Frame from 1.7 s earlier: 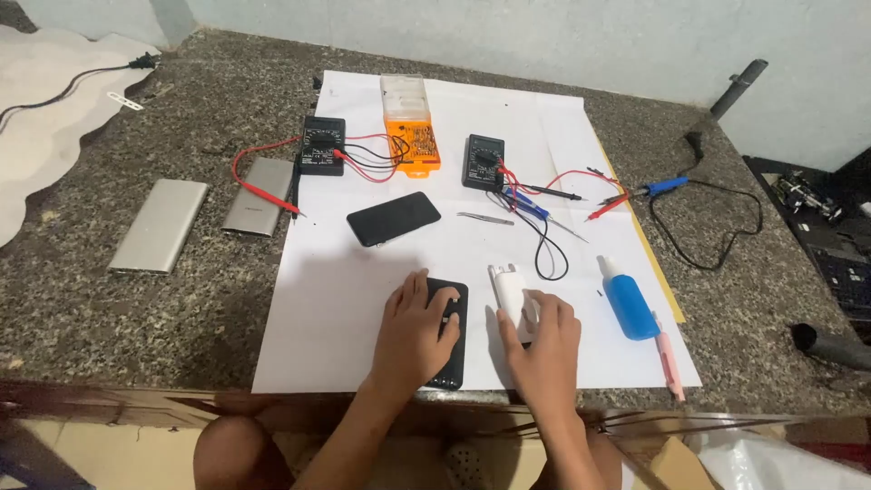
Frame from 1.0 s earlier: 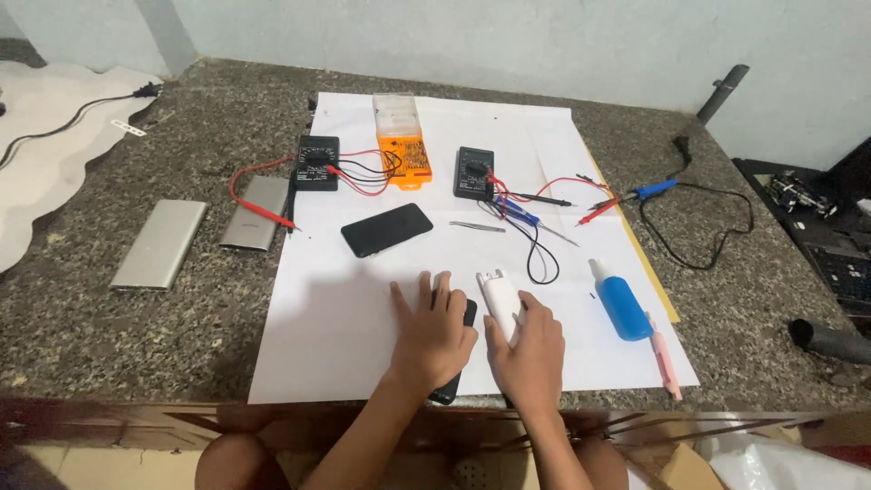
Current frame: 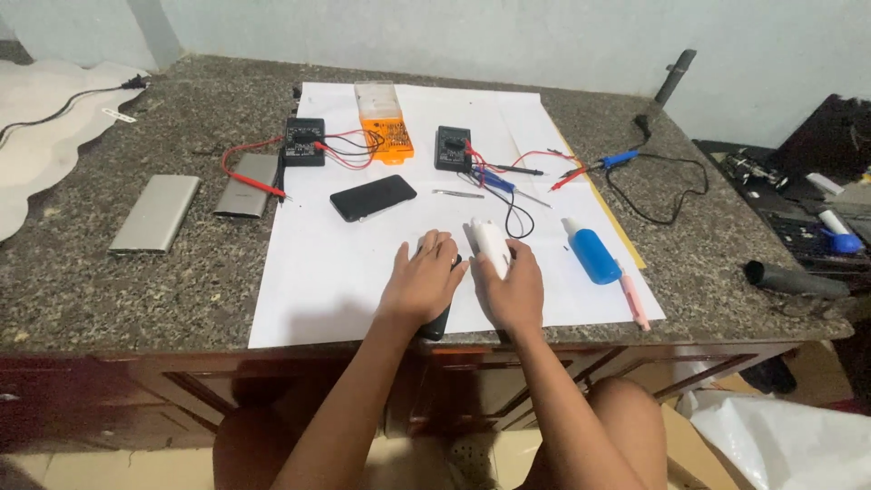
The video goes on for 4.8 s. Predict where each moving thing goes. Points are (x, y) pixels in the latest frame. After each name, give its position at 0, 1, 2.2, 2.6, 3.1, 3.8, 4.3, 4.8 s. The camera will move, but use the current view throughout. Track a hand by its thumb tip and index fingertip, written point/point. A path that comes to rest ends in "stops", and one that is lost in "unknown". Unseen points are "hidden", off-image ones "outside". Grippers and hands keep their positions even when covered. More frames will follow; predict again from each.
black power bank with built-in cables: (440, 297) (435, 254) (426, 256) (428, 266) stops
white cleaning brush tool: (491, 250) (492, 202) (478, 216) (474, 223) (478, 228) (462, 246) stops
left hand: (463, 264)/(451, 258) (434, 309)/(420, 299) (425, 303)/(422, 304) (422, 311)/(427, 285) (422, 311)/(414, 306) (422, 310)/(415, 300) (421, 310)/(418, 276) (421, 312)/(420, 278)
right hand: (481, 256)/(506, 242) (468, 213)/(491, 195) (450, 230)/(475, 206) (444, 243)/(469, 217) (447, 236)/(475, 219) (434, 273)/(451, 238) (435, 264)/(449, 238) (437, 258)/(455, 239)

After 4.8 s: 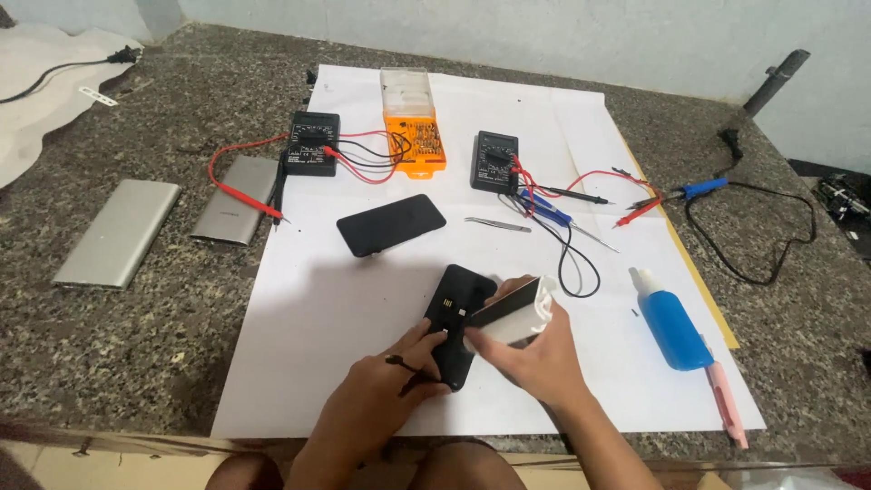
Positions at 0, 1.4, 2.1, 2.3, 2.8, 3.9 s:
white cleaning brush tool: (509, 314) (509, 301) (502, 317) (505, 306) (497, 332) (488, 332)
left hand: (440, 390)/(443, 345) (444, 392)/(429, 384) (442, 392)/(443, 362) (443, 393)/(446, 346) (441, 392)/(443, 336) (441, 389)/(444, 338)
right hand: (469, 335)/(495, 309) (466, 317)/(493, 294) (459, 340)/(487, 315) (462, 326)/(493, 309) (452, 359)/(482, 317) (446, 368)/(477, 346)

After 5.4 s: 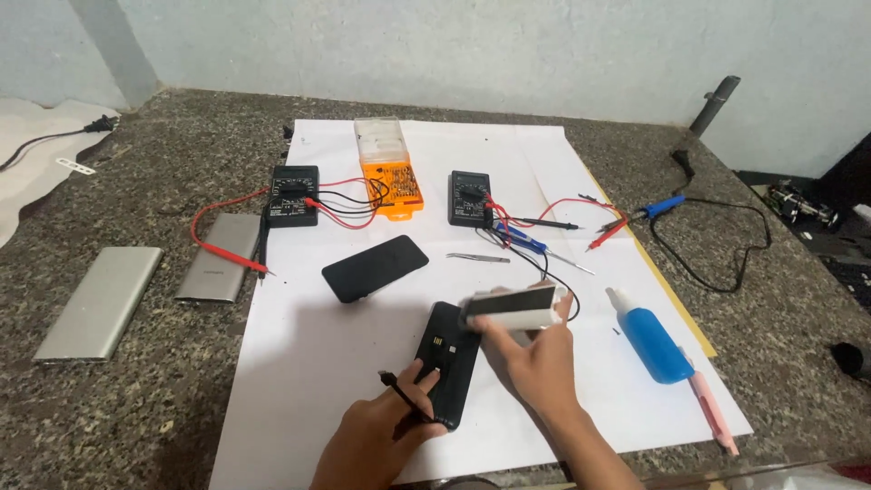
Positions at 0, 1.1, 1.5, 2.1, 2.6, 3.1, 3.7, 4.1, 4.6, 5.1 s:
white cleaning brush tool: (514, 308) (521, 309) (514, 322) (510, 342) (515, 347) (512, 345) (508, 356) (505, 362) (513, 348) (473, 338)
left hand: (441, 429)/(426, 413) (438, 433)/(435, 379) (436, 431)/(433, 373) (439, 433)/(436, 372) stops
right hand: (480, 324)/(483, 306) (488, 320)/(495, 299) (478, 341)/(507, 316) (470, 369)/(493, 336) (478, 363)/(482, 343) (477, 360)/(485, 338) (471, 374)/(494, 336) (468, 390)/(505, 341) (477, 365)/(523, 312) (437, 378)/(477, 337)

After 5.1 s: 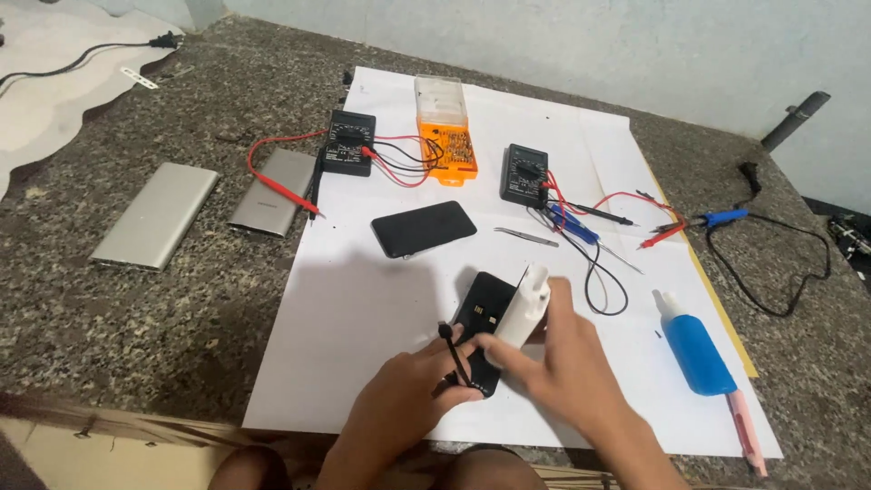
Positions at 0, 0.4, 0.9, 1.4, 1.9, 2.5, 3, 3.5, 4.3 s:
white cleaning brush tool: (521, 310) (528, 306) (536, 306) (528, 302) (526, 297) (522, 306) (530, 307) (532, 300) (518, 330)
left hand: (475, 396)/(478, 338) (476, 396)/(477, 341) (476, 395)/(477, 339) (477, 399)/(477, 342) (476, 397)/(480, 340) (476, 397)/(475, 344) (475, 399)/(475, 347) (476, 398)/(477, 346) (477, 398)/(477, 356)
right hand: (478, 343)/(525, 310) (490, 335)/(537, 307) (499, 332)/(541, 282) (492, 328)/(536, 294) (492, 322)/(532, 289) (487, 330)/(526, 300) (491, 332)/(534, 302) (494, 323)/(537, 299) (480, 364)/(510, 318)

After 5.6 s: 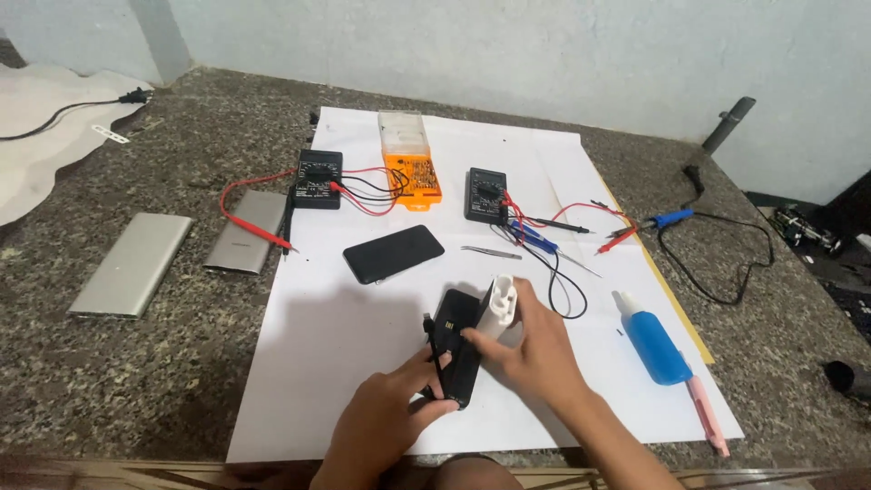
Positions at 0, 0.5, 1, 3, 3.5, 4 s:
white cleaning brush tool: (495, 310) (491, 307) (506, 292) (535, 323) stops
pink cleaning pen: (705, 410) (705, 410) (705, 410) (705, 410) (709, 389) (514, 394)
left hand: (453, 409)/(448, 367) (449, 408)/(446, 359) (447, 408)/(449, 364) (437, 388)/(437, 357) (450, 402)/(429, 389) (485, 403)/(477, 377)
right hand: (465, 335)/(494, 300) (464, 333)/(487, 291) (473, 313)/(508, 275) unknown

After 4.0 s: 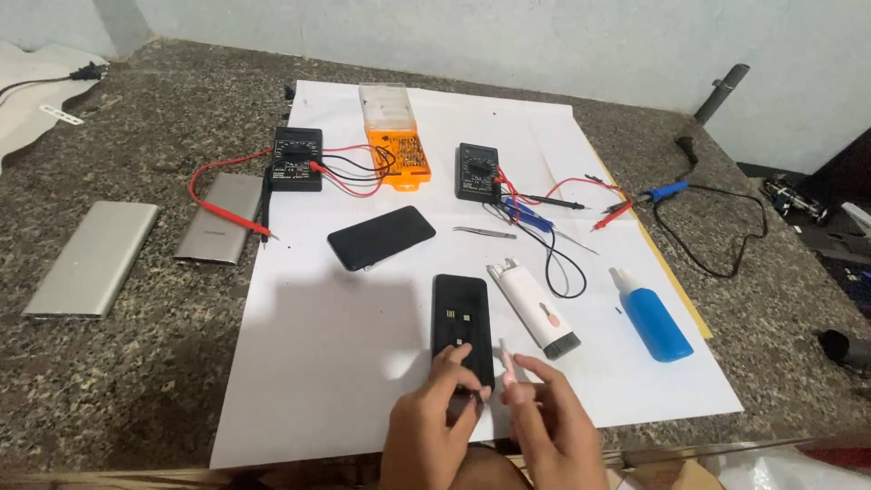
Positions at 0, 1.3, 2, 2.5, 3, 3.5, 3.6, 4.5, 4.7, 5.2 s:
pink cleaning pen: (514, 387) (501, 384) (503, 389) (505, 395) (501, 384) (490, 363) (494, 371) (494, 371) (504, 396) (507, 402)
left hand: (483, 396)/(474, 369) (473, 400)/(462, 346) stops
right hand: (513, 383)/(503, 368) (492, 380)/(481, 368) (492, 403)/(486, 356) (497, 407)/(488, 366) (493, 388)/(481, 360) (482, 355)/(471, 343) (487, 364)/(478, 345) (486, 363)/(478, 357) (502, 398)/(489, 373) (503, 405)/(490, 379)

